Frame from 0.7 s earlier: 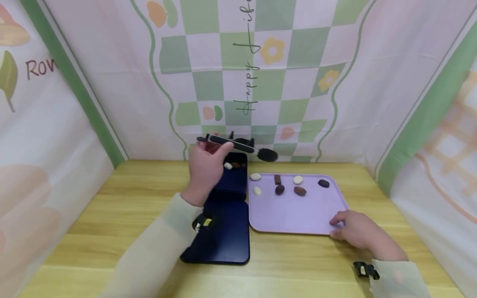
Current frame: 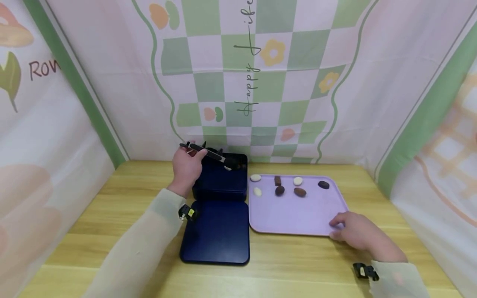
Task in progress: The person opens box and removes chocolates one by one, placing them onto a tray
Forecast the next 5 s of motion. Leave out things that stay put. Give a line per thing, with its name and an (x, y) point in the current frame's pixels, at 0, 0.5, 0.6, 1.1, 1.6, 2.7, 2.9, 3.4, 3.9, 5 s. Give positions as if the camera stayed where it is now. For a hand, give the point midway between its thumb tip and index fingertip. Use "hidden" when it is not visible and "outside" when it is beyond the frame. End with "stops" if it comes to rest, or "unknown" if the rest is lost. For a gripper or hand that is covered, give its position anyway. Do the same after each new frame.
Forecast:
black and steel tongs: (212, 155) (215, 159) (215, 159) (210, 158) (205, 160) (242, 163) (261, 167) (296, 187) (309, 193) (307, 193)
white oval chocolate: (227, 168) hidden hidden hidden hidden hidden hidden hidden hidden (322, 193)
left hand: (210, 145) (214, 151) (215, 151) (215, 155) (205, 156) (241, 160) (258, 166) (300, 185) (314, 193) (313, 191)

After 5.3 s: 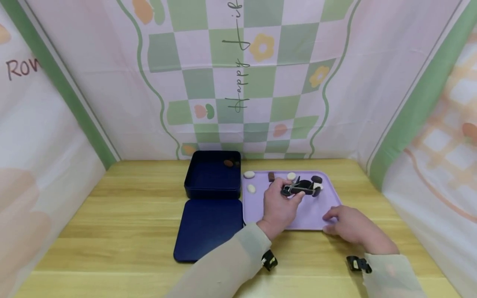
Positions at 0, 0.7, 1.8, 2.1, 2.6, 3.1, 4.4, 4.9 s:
black and steel tongs: (302, 188) (282, 174) (209, 153) (210, 156) (210, 157) (207, 157) (192, 160) (215, 164)
left hand: (307, 188) (280, 165) (212, 145) (213, 149) (214, 152) (210, 155) (189, 155) (212, 156)

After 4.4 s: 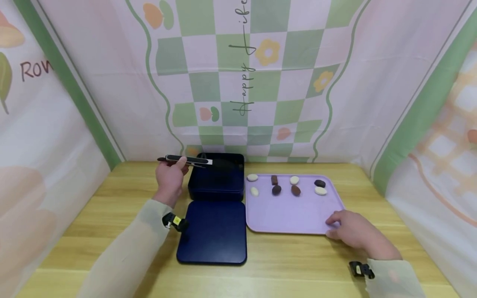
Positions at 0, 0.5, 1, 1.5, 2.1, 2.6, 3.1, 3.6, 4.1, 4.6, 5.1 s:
black and steel tongs: (196, 161) (220, 165) (237, 184) (241, 192) (244, 195) (225, 174) (207, 162) (208, 163) (213, 163) stops
left hand: (194, 156) (216, 157) (242, 179) (248, 188) (249, 187) (221, 168) (201, 159) (206, 160) (210, 159) stops

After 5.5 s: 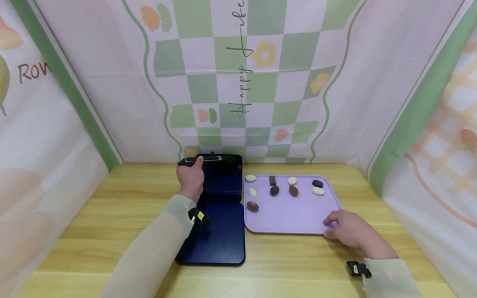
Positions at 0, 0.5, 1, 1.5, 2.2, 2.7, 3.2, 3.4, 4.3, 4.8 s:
black and steel tongs: (211, 160) (215, 160) (213, 161) (203, 164) (234, 168) (262, 186) (267, 185) (261, 169) (208, 158) (212, 158)
left hand: (207, 156) (215, 157) (212, 158) (199, 158) (232, 158) (264, 171) (269, 171) (258, 157) (208, 150) (216, 154)

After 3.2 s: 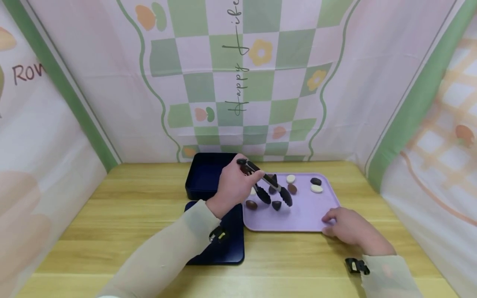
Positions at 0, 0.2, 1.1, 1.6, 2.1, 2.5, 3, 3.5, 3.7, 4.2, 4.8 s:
black and steel tongs: (265, 183) (259, 167) (206, 158) (210, 158) (209, 159) (202, 161) (197, 157) (222, 155) (238, 160) (265, 175) (290, 193)
left hand: (266, 169) (255, 155) (206, 150) (214, 153) (211, 154) (200, 154) (189, 153) (212, 147) (229, 151) (260, 167) (290, 184)

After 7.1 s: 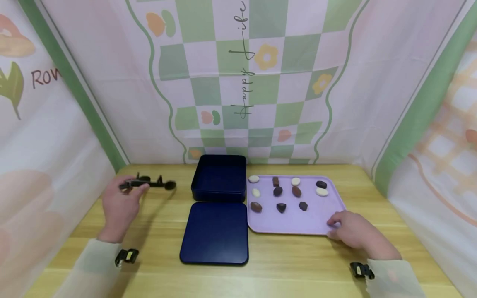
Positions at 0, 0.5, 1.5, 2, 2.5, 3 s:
black and steel tongs: (148, 183) (149, 194) (157, 208) stops
left hand: (150, 180) (151, 198) (160, 229) (161, 229) (157, 211) unknown

